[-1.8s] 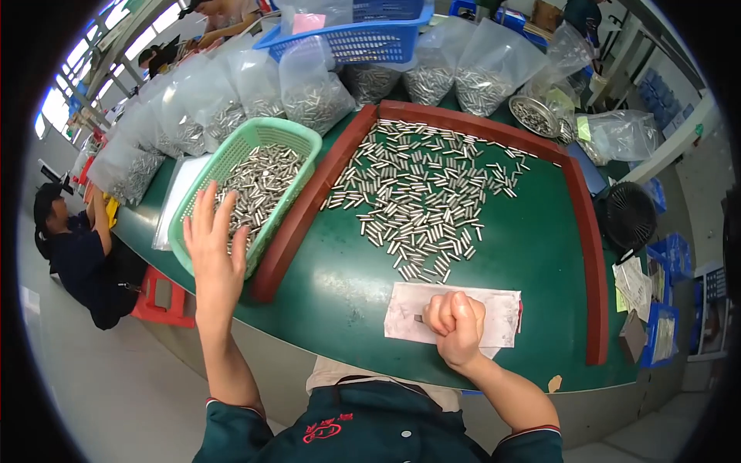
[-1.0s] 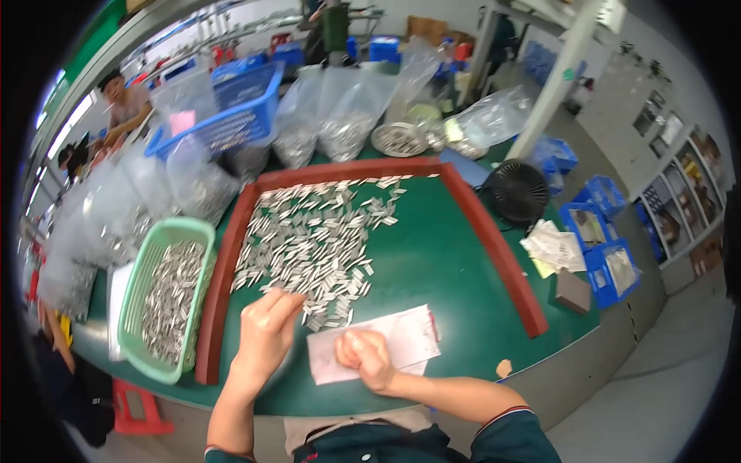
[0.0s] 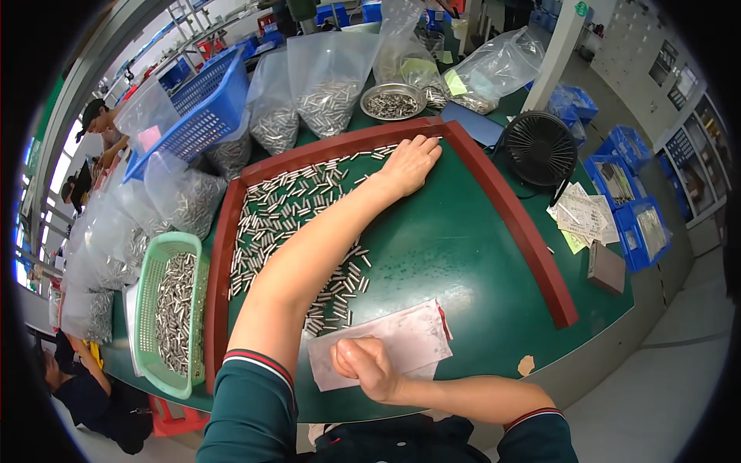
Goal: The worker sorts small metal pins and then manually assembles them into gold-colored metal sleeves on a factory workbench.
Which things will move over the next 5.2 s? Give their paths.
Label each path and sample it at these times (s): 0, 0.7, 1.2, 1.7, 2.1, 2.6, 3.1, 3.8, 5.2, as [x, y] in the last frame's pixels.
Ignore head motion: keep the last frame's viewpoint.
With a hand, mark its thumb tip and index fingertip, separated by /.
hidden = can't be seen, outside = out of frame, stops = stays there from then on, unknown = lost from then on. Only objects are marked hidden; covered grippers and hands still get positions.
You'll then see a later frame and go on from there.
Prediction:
pile of silver pins: [295, 237] [294, 229] [295, 232] [298, 238] [298, 232] [287, 236] [281, 241] [280, 238] [285, 222]
left hand: [416, 166]/[432, 150] [424, 164]/[429, 151] [378, 176]/[375, 167] [365, 191]/[362, 183] [380, 183]/[378, 173] [377, 240]/[372, 227] [324, 273]/[317, 260] [367, 276]/[361, 265] [291, 254]/[277, 236]
right hand: [338, 345]/[351, 371] [334, 340]/[347, 369] [330, 336]/[346, 364] [335, 331]/[352, 361] [340, 329]/[355, 362] [346, 326]/[359, 361] stops

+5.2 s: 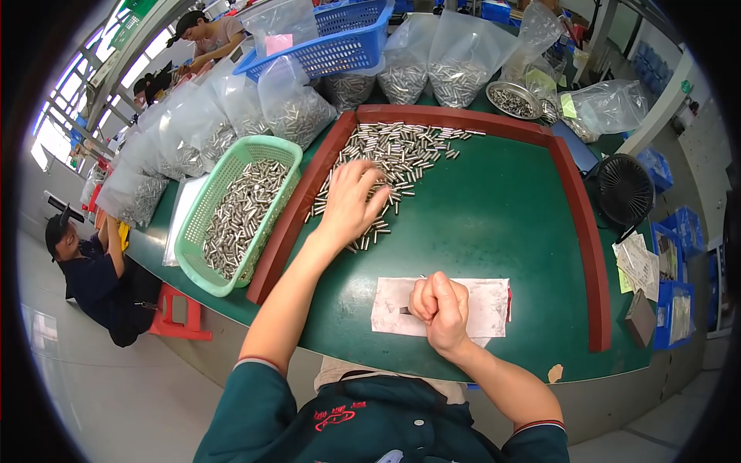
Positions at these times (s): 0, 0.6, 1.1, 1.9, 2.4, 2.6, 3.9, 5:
stained white cloth: [441, 307] [441, 307] [441, 307] [441, 307] [469, 311] [498, 291] [500, 316] [511, 313]
metal scraper with taped handle: [408, 310] [402, 311] [404, 312] [478, 336] [507, 332] [545, 335] [600, 346] [616, 331]
left hand: [385, 197]/[377, 176] [396, 173]/[376, 142] [341, 218]/[323, 190] [399, 209]/[368, 163] [410, 189]/[396, 153] [426, 213]/[429, 186] [469, 269]/[485, 241] [481, 271]/[486, 254]
right hand: [434, 274]/[430, 312] [435, 272]/[430, 310] [441, 278]/[434, 318] [436, 335]/[448, 329] [479, 315]/[488, 315] [524, 307]/[530, 311] [594, 338]/[596, 328] [479, 324]/[488, 300]

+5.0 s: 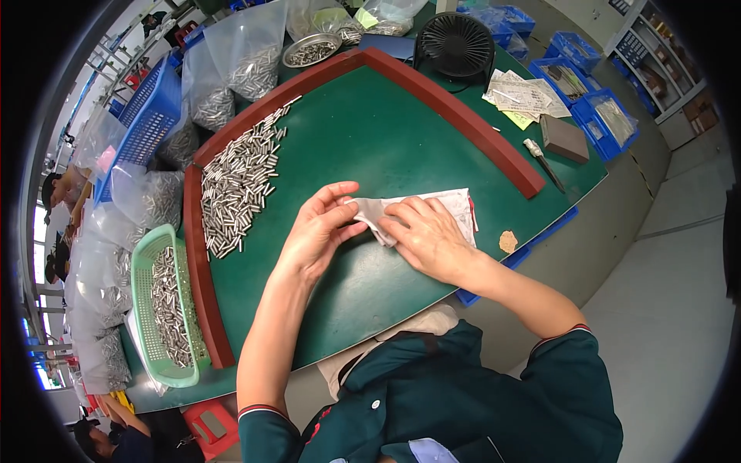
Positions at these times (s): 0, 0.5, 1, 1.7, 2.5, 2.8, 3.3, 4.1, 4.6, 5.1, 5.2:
stained white cloth: [417, 216] [527, 206] [369, 200] [442, 130] [412, 124] [361, 87] [326, 177] [270, 309] [325, 183] [299, 376] [297, 362]
left hand: [353, 203]/[352, 186] [325, 239]/[327, 216] [280, 300]/[274, 286] [263, 315]/[258, 305] [267, 316]/[264, 309] [263, 328]/[257, 320] [259, 361]/[254, 355] [248, 461]/[244, 461] [259, 406]/[253, 405] [261, 437]/[251, 439] [250, 452]/[241, 452]
right hand: [397, 246]/[384, 221] [513, 210]/[509, 193] [365, 212]/[346, 200] [438, 135]/[426, 116] [410, 133]/[393, 122] [363, 85]/[345, 80] [335, 179]/[305, 185] [291, 292]/[253, 299] [325, 187]/[299, 182] [287, 417]/[276, 418] [284, 426]/[284, 435]

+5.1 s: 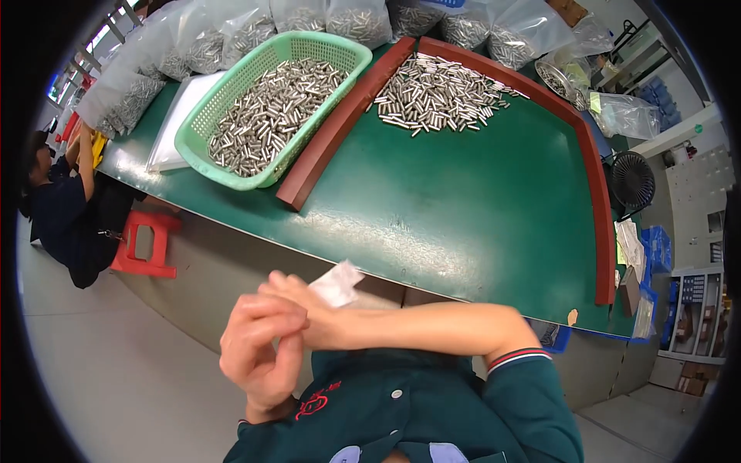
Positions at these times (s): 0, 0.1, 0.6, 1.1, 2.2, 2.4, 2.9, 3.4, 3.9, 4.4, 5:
stained white cloth: [332, 287] [348, 274] [415, 218] [125, 341] [573, 136] [543, 140] stops
long red-brown bar: [601, 206] [601, 206] [601, 206] [601, 206] [601, 206] [601, 206] [601, 206] [592, 212] [605, 205] [481, 199] [461, 161]
left hand: [290, 323]/[286, 319] [263, 332]/[255, 324] [313, 267]/[307, 243] [153, 332]/[161, 293] [246, 246]/[265, 225] [318, 242]/[323, 233] [350, 233]/[352, 228] [361, 228]/[369, 222] [370, 235]/[380, 229] [369, 198]/[376, 182] [301, 221]/[295, 199]
right hand: [276, 315]/[263, 307] [265, 321]/[252, 329] [393, 233]/[372, 214] [154, 343]/[116, 345] [562, 135]/[557, 116] [542, 147]/[537, 134] [587, 177]/[592, 164] [583, 210]/[596, 210] [601, 216]/[608, 214] [503, 216]/[508, 194] [477, 175]/[478, 147]

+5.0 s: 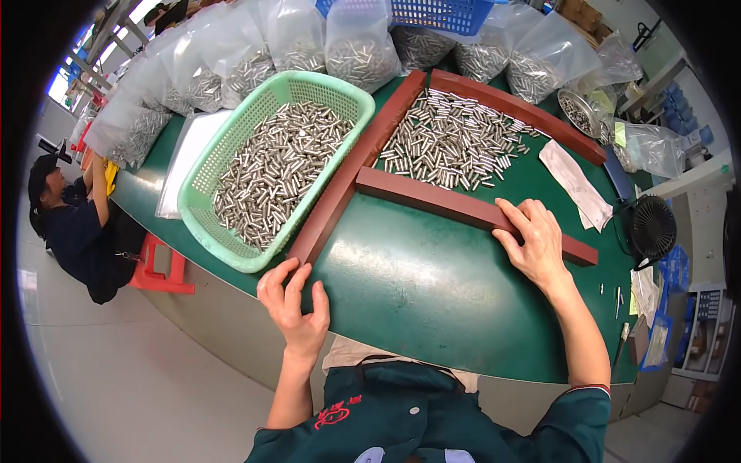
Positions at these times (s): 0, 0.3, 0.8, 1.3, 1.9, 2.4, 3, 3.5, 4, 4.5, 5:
single silver pin: [601, 289] [601, 289] [601, 289] [595, 294] hidden hidden hidden hidden hidden [630, 275] [630, 275]
clear zip bag with pink label: outside outside outside outside outside outside outside outside outside [557, 79] [571, 140]
blue plastic basket: [417, 12] [417, 12] [417, 12] [417, 12] [417, 12] [417, 12] [417, 12] outside stops
left hand: [310, 286]/[303, 268] [311, 288]/[305, 270] [300, 252]/[305, 211] [392, 99]/[370, 82] [378, 105]/[366, 94] [390, 104]/[385, 96] [372, 24]/[362, 28] outside unknown
right hand: [496, 235]/[499, 205] [496, 222]/[499, 193] [605, 245]/[606, 236] [578, 291]/[579, 291] [618, 300]/[622, 298] [616, 248]/[620, 244] outside/[500, 29] [474, 2]/[476, 21] outside [582, 87]/[564, 85] [620, 121]/[620, 119]

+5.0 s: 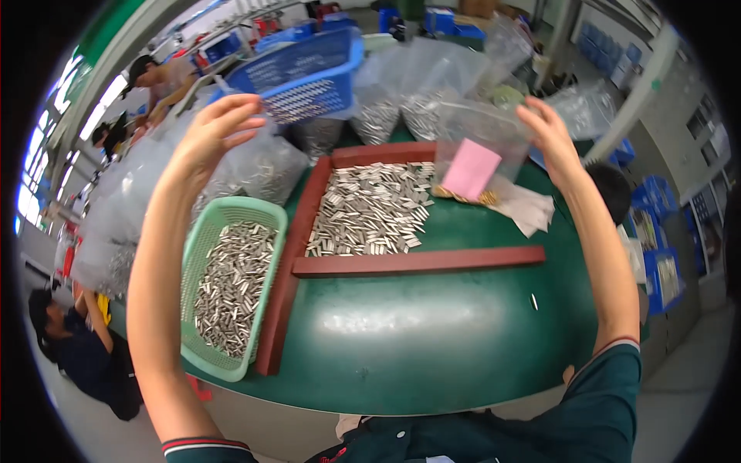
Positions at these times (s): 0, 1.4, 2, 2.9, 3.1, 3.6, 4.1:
blue plastic basket: [295, 81] [295, 81] [295, 81] [295, 81] [281, 84] [311, 55] [396, 155]
left hand: [246, 103]/[253, 99] [200, 120]/[212, 108] [193, 133]/[204, 122] [233, 115]/[242, 123] [217, 115]/[226, 123] [201, 107]/[216, 120] [171, 179]/[215, 149]
right hand: [517, 109]/[524, 102] [627, 258]/[626, 253] [607, 265]/[604, 263] [340, 53]/[354, 101] [335, 70]/[339, 90] [376, 60]/[372, 68] [556, 202]/[542, 214]

